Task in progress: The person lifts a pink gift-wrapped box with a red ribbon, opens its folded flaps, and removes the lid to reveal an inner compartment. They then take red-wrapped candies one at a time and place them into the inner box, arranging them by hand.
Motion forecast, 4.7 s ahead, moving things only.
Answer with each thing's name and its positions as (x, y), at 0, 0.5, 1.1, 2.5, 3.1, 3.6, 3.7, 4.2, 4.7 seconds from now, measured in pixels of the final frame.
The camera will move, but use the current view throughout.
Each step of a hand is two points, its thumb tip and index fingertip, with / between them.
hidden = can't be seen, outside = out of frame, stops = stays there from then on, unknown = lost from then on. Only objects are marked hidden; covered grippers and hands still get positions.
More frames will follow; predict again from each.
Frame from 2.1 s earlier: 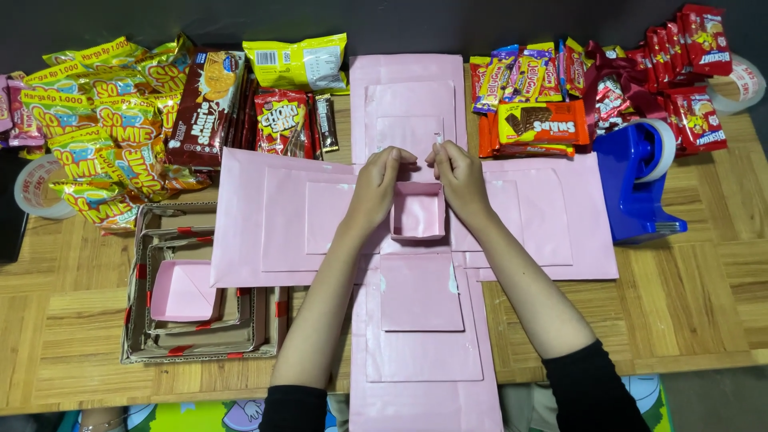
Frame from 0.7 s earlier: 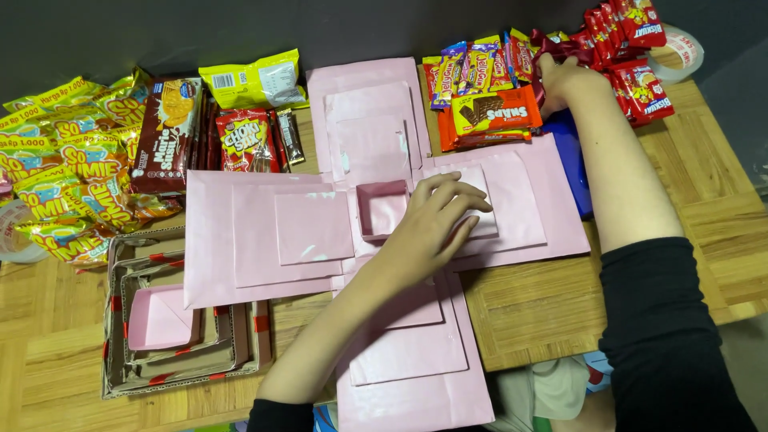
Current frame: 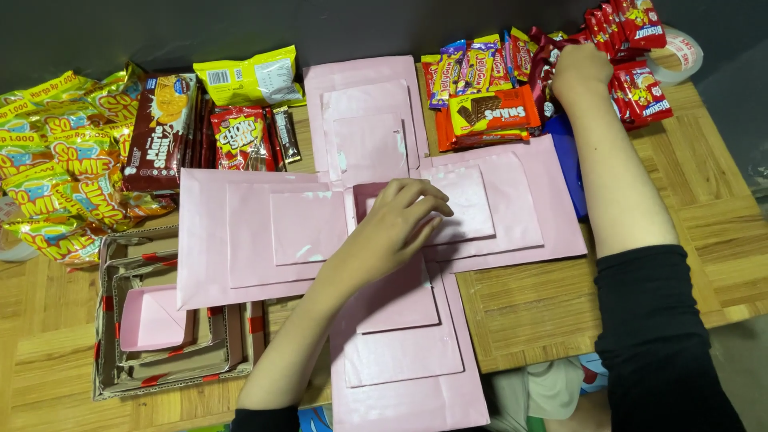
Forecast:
handful of red-wrapped candies: (550, 74) (558, 28) (387, 222) (313, 176) (319, 179) (329, 182) stops
red-wrapped candy: hidden hidden hidden hidden hidden (332, 163) (333, 164) (352, 198) (367, 225)
left hand: (438, 224)/(445, 216) (394, 179)/(403, 167) (368, 166)/(398, 172) (284, 165)/(301, 146) (290, 163)/(310, 145) (302, 159)/(331, 150) stops
right hand: (571, 76)/(577, 68) (556, 41)/(577, 20) (393, 243)/(361, 209) (370, 210)/(353, 209) (357, 198)/(347, 194) (340, 186)/(333, 176) (341, 183)/(342, 181) (369, 206)/(368, 208) (385, 220)/(375, 222)

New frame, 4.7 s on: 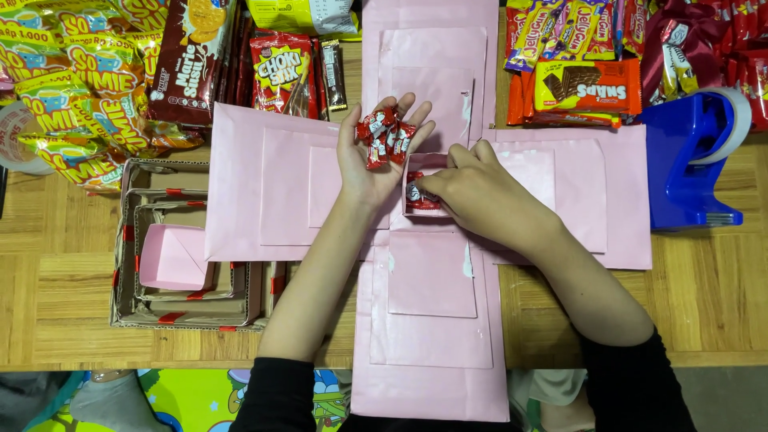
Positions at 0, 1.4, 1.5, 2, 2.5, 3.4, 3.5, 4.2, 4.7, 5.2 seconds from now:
red-wrapped candy: hidden hidden hidden hidden hidden (439, 106) (438, 106) (437, 107) (462, 125) (443, 189)
left hand: (355, 102)/(389, 100) (355, 103)/(391, 98) (357, 102)/(394, 97) (363, 104)/(395, 95) (358, 101)/(399, 90) stops
right hand: (444, 195)/(432, 195) (453, 201)/(433, 206) (446, 183)/(430, 182) (423, 150)/(407, 136) (421, 153)/(408, 141) (451, 140)/(439, 122) (449, 142)/(438, 121) (442, 137)/(429, 123) (460, 139)/(446, 89) (442, 177)/(445, 173)

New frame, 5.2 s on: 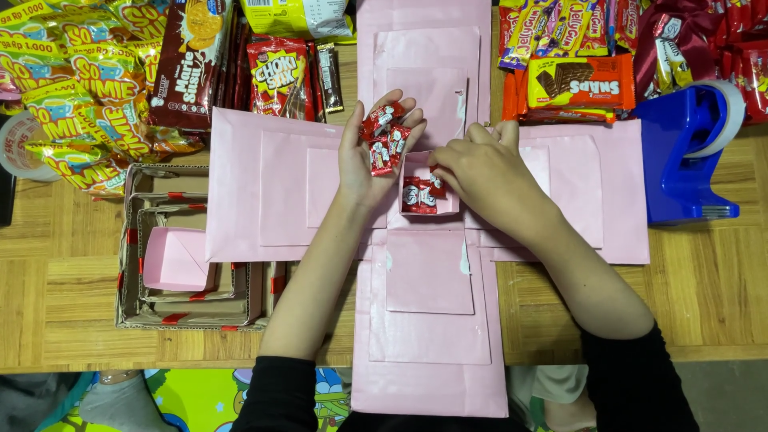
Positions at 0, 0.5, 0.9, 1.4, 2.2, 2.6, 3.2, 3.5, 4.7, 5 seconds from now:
red-wrapped candy: (438, 185) (439, 189) (440, 192) (440, 188) (440, 180) (441, 202) stops
red-wrapped candy: hidden hidden hidden hidden hidden hidden hidden hidden (404, 131) (434, 186)
right hand: (437, 173)/(440, 169) (440, 187)/(444, 179) (437, 207)/(445, 183) (448, 182)/(445, 177) (456, 173)/(437, 161) (448, 176)/(435, 176) (453, 196)/(427, 187) (435, 163)/(422, 160) (428, 158)/(408, 142) (443, 183)/(441, 181)

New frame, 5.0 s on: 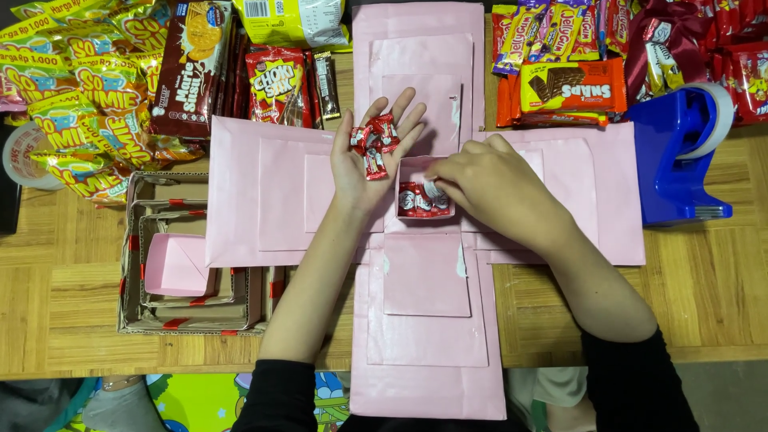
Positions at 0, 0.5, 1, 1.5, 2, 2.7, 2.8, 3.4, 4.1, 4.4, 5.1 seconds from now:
handful of red-wrapped candies: (374, 145) (373, 145) (372, 145) (379, 147) (373, 150) (372, 151) (372, 151) (373, 153) (375, 151) (380, 160) (383, 168)
red-wrapped candy: (431, 188) (407, 182) (413, 177) stops
red-wrapped candy: hidden hidden hidden hidden (406, 147) (430, 177) (433, 178) (427, 179) hidden hidden (427, 178)
red-wrapped candy: hidden hidden hidden hidden hidden hidden hidden hidden hidden (380, 146) (410, 125)
left hand: (346, 109)/(379, 101) (346, 109)/(381, 99) (344, 109)/(381, 100) (354, 109)/(398, 95) (351, 107)/(400, 84) (353, 109)/(398, 89) (354, 109)/(398, 88) (353, 109)/(398, 90) (353, 107)/(400, 87) (371, 112)/(406, 90) (391, 122)/(401, 98)
right hand: (440, 186)/(438, 184) (412, 171)/(411, 166) (425, 193)/(426, 196) (429, 165)/(416, 159) (437, 167)/(417, 155) (451, 199)/(461, 193) (452, 202)/(461, 200) (434, 198)/(440, 196) (421, 170)/(424, 167) (402, 177)/(392, 160) (424, 152)/(413, 128)

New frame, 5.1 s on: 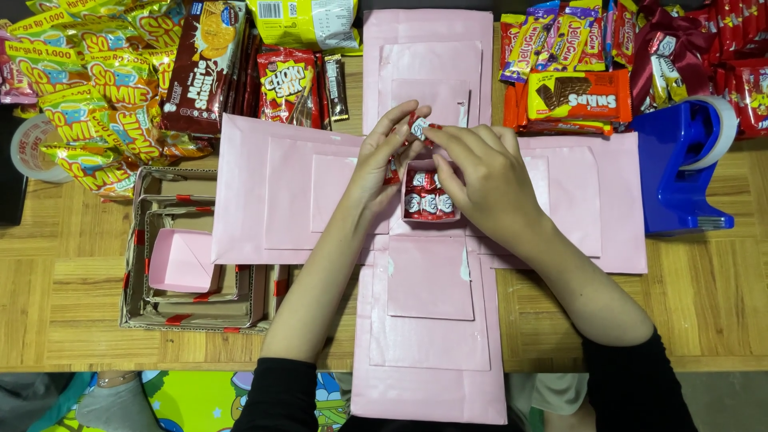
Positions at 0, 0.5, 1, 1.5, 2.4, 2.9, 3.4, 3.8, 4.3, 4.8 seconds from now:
handful of red-wrapped candies: (392, 170) (394, 155) (387, 155) (388, 155) (392, 154) (391, 163) hidden hidden hidden hidden
red-wrapped candy: (421, 128) (429, 142) (426, 173) (416, 183) stops
red-wrapped candy: hidden hidden hidden hidden hidden (401, 156) (407, 166) (443, 179) (435, 177) (435, 181)
left hand: (402, 125)/(412, 102) (419, 135)/(417, 119) (375, 113)/(397, 111) (374, 115)/(398, 111) (368, 109)/(416, 96) (353, 109)/(418, 96) (353, 108)/(417, 97) stops
right hand: (436, 155)/(425, 132) (427, 153)/(438, 149) (435, 182)/(439, 175) (421, 183)/(424, 181) (418, 166)/(423, 163) (406, 178)/(394, 165) (405, 169)/(408, 169) (447, 175)/(456, 168) (434, 172)/(444, 174) (439, 178)/(445, 178)

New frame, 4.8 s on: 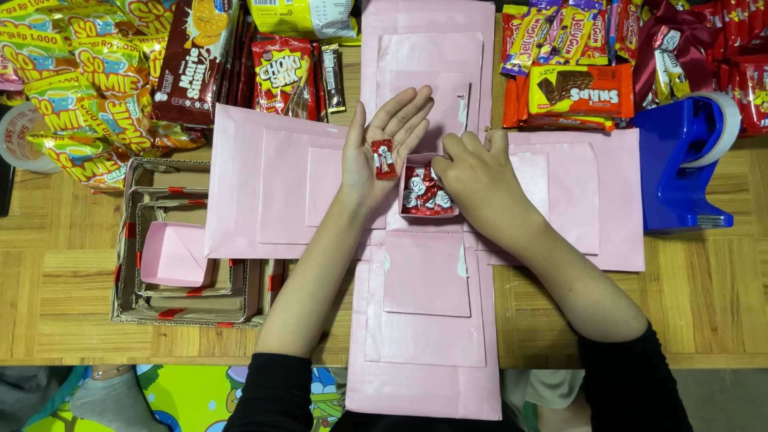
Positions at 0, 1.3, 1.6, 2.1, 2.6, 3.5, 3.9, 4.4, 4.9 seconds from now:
red-wrapped candy: (383, 158) (382, 158) (383, 158) (383, 158) (394, 167) (415, 200) (431, 201) (441, 203) (441, 203)
left hand: (352, 99)/(412, 89) (352, 99)/(411, 88) (352, 98)/(411, 88) (353, 99)/(411, 88) (370, 110)/(421, 77) (366, 105)/(399, 89) (366, 105)/(397, 89) (384, 108)/(412, 90) (499, 173)/(516, 158)
right hand: (438, 172)/(445, 173) (421, 192)/(420, 173) (428, 174)/(429, 165) (423, 167)/(422, 168) (391, 180)/(389, 145) (423, 189)/(416, 182) (446, 197)/(442, 188) (688, 63)/(657, 69) (712, 49)/(725, 31)

